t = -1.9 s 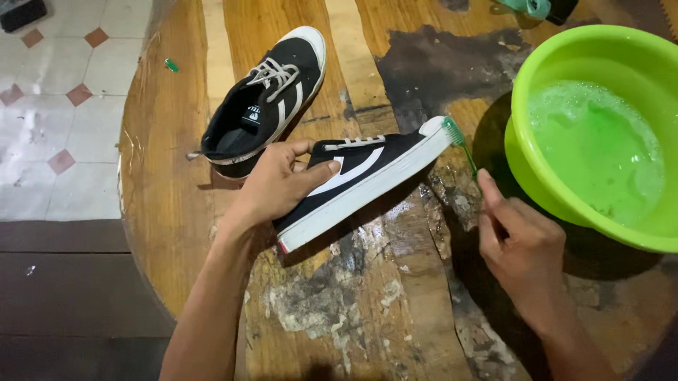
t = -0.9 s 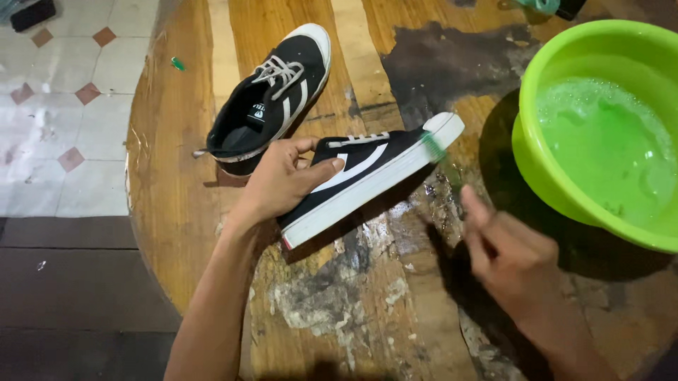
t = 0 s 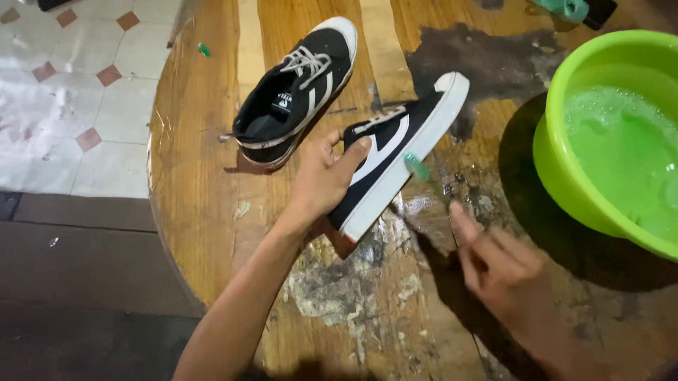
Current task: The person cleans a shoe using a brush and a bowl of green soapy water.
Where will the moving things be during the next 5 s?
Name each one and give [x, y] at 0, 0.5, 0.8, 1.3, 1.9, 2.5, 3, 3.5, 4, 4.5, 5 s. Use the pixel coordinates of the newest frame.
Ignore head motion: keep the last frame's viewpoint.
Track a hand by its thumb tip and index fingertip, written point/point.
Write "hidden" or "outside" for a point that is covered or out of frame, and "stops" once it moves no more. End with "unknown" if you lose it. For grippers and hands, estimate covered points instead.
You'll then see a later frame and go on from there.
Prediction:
black and white sneaker: [392, 155] [399, 155] [396, 161] [391, 165] [400, 171] [396, 168] [397, 168] [386, 183] [371, 176] stops
green toothbrush: [435, 188] [386, 249] [425, 203] [396, 222] [435, 190] [404, 220] [439, 197] [460, 181] [489, 154] [479, 154] [486, 151]
left hand: [367, 142]/[368, 148] [376, 157]/[375, 150] [375, 159]/[375, 154] [369, 164]/[374, 165] [372, 156]/[383, 158] [368, 151]/[378, 153] [372, 154]/[387, 154] [357, 167]/[349, 184] [332, 158]/[338, 161] stops
right hand: [466, 238]/[456, 210] [428, 284]/[407, 263] [464, 246]/[445, 221] [436, 259]/[418, 238] [463, 234]/[451, 208] [440, 260]/[428, 239] [466, 244]/[461, 217] [492, 228]/[477, 204] [504, 203]/[493, 183] [492, 208]/[485, 181] [500, 199]/[487, 186]

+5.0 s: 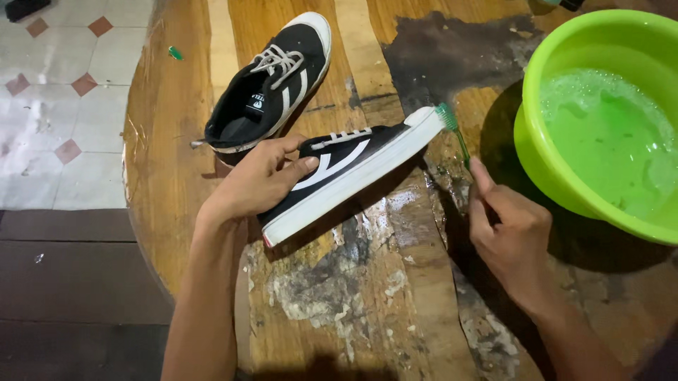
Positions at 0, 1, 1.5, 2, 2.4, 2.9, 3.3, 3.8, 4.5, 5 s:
black and white sneaker: [347, 170] [367, 158] [365, 152] [364, 153] [363, 152] [365, 154] [365, 154] [361, 165] [355, 174] [349, 174]
green toothbrush: [461, 142] [357, 235] [364, 237] [365, 234] [347, 259] [346, 260] [389, 205] [415, 187] [449, 168] [437, 177]
left hand: [306, 158]/[315, 161] [332, 146]/[344, 146] [328, 146]/[339, 145] [326, 144]/[339, 145] [326, 146]/[337, 147] [326, 146]/[337, 149] [329, 147]/[335, 154] [329, 152]/[303, 170] [329, 159]/[295, 177] [323, 159]/[289, 176]
right hand: [478, 189]/[465, 177] [401, 271]/[381, 251] [407, 271]/[391, 251] [402, 275]/[392, 252] [388, 287]/[372, 273] [386, 291]/[371, 273] [420, 245]/[410, 223] [441, 232]/[432, 210] [472, 213]/[465, 190] [465, 222]/[458, 198]

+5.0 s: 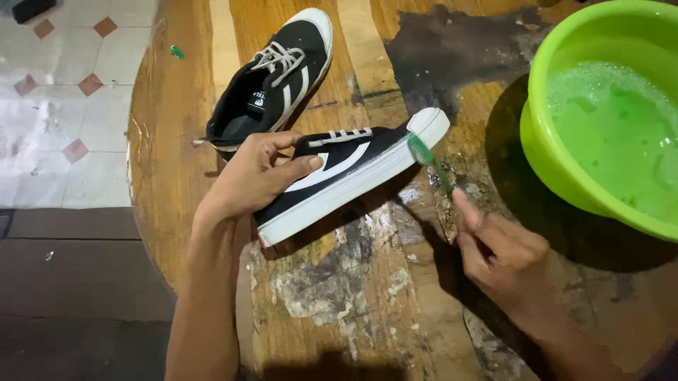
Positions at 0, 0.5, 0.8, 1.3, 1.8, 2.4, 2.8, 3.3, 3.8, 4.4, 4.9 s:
black and white sneaker: [347, 173] [348, 172] [348, 174] [365, 166] [367, 166] [376, 174] [377, 166] [375, 163] [369, 148] stops
green toothbrush: [439, 175] [464, 142] [467, 141] [425, 180] [417, 176] [415, 177] [397, 206] [376, 221] [397, 197] [372, 227] [382, 223]
left hand: [322, 157]/[287, 175] [323, 160]/[305, 176] [324, 160]/[276, 173] [332, 149]/[325, 164] [339, 152]/[342, 164] [343, 152]/[348, 164] [345, 152]/[346, 163] [343, 150]/[353, 155] [343, 143]/[355, 143] [349, 165]/[359, 150] [350, 162]/[359, 160]
right hand: [467, 221]/[459, 196] [485, 194]/[478, 166] [487, 188]/[482, 161] [451, 234]/[447, 205] [444, 219]/[435, 199] [440, 217]/[436, 198] [450, 240]/[422, 229] [432, 250]/[406, 242] [434, 233]/[425, 216] [416, 252]/[401, 239] [420, 260]/[408, 241]

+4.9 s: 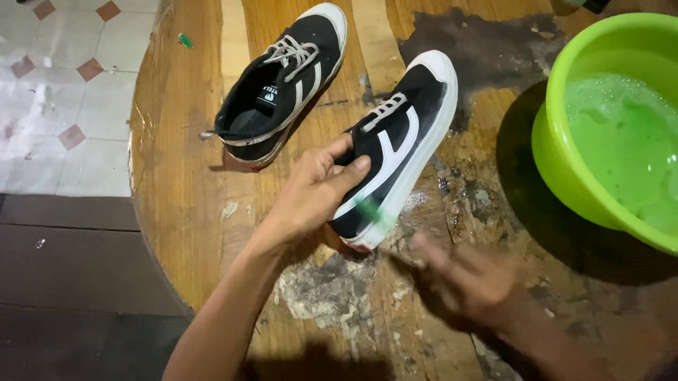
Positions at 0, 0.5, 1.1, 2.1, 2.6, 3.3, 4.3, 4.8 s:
black and white sneaker: [394, 149] [396, 148] [398, 150] [396, 151] [396, 151] [398, 155] [405, 170] [405, 170]
green toothbrush: [395, 226] [409, 199] [408, 205] [383, 234] [407, 206] [429, 181] [406, 211] [396, 204]
left hand: [370, 163]/[379, 162] [370, 159]/[385, 153] [367, 159]/[380, 159] [366, 160]/[385, 150] [366, 161]/[372, 145] [368, 164]/[388, 154] [371, 164]/[359, 188] [370, 167]/[364, 189]
right hand: [432, 266]/[423, 246] [444, 239]/[436, 220] [448, 241]/[437, 222] [423, 260]/[411, 244] [443, 237]/[433, 221] [457, 227]/[455, 202] [440, 251]/[433, 230] [426, 244]/[419, 225]

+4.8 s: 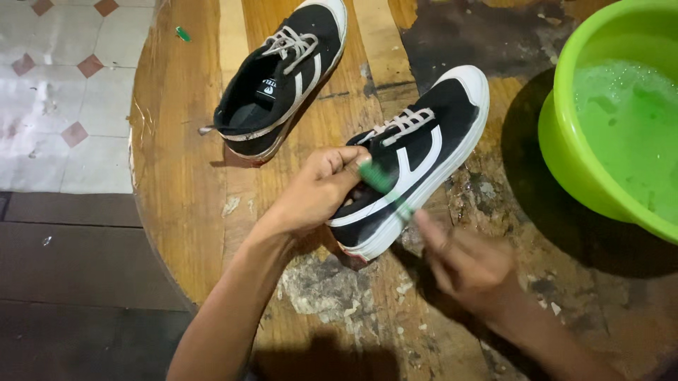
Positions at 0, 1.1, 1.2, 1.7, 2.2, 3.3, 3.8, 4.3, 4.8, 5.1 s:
black and white sneaker: [408, 164] [408, 162] [409, 163] [407, 158] [412, 166] [410, 165] [419, 168] [415, 173] [386, 173] [388, 178]
green toothbrush: [398, 199] [405, 195] [420, 177] [438, 171] [430, 180] [445, 160] [446, 171] [489, 153] [472, 157] [473, 158]
left hand: [372, 161]/[366, 184] [372, 155]/[361, 182] [375, 158]/[362, 182] [383, 174]/[363, 180] [388, 184]/[364, 192] [385, 189]/[392, 184] [391, 195]/[392, 197] [385, 196]/[378, 205] [331, 219]/[373, 201] [367, 223]/[380, 199]
right hand: [429, 239]/[422, 220] [438, 243]/[435, 225] [447, 232]/[449, 205] [466, 223]/[461, 196] [463, 235]/[458, 209] [466, 213]/[468, 183] [478, 229]/[472, 204] [508, 210]/[509, 208] [496, 213]/[488, 174] [501, 213]/[491, 177]

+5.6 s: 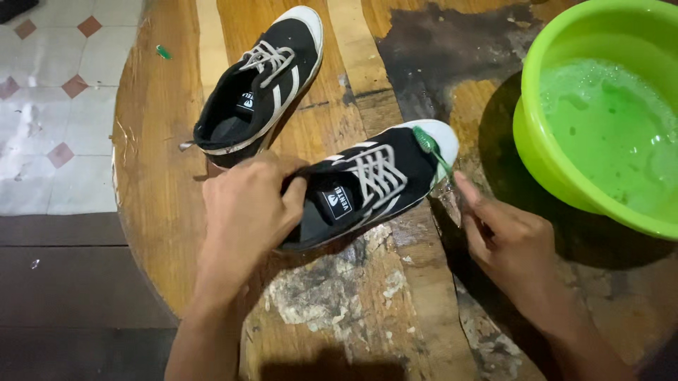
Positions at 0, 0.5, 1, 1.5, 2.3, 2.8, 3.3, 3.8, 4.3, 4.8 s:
black and white sneaker: [360, 184] [379, 143] [406, 158] [406, 151] [399, 148] [398, 148] [397, 146] [395, 147] [394, 156] [395, 173]
green toothbrush: [443, 163] [464, 142] [416, 182] [431, 179] [443, 157] [437, 166] [459, 150] [461, 149] [459, 151] [470, 156]
left hand: [297, 179]/[304, 172] [353, 159]/[358, 157] [388, 186]/[390, 190] [393, 176]/[382, 189] [338, 182]/[359, 183] [340, 188]/[361, 183] [333, 187]/[359, 182] [337, 187]/[352, 186] [337, 200]/[349, 195] [372, 206]/[364, 213]
right hand: [473, 209]/[455, 179] [484, 202]/[480, 165] [443, 237]/[438, 202] [463, 228]/[450, 201] [471, 210]/[462, 183] [465, 219]/[458, 190] [483, 206]/[481, 179] [487, 205]/[478, 175] [481, 211]/[480, 176] [492, 222]/[481, 195]

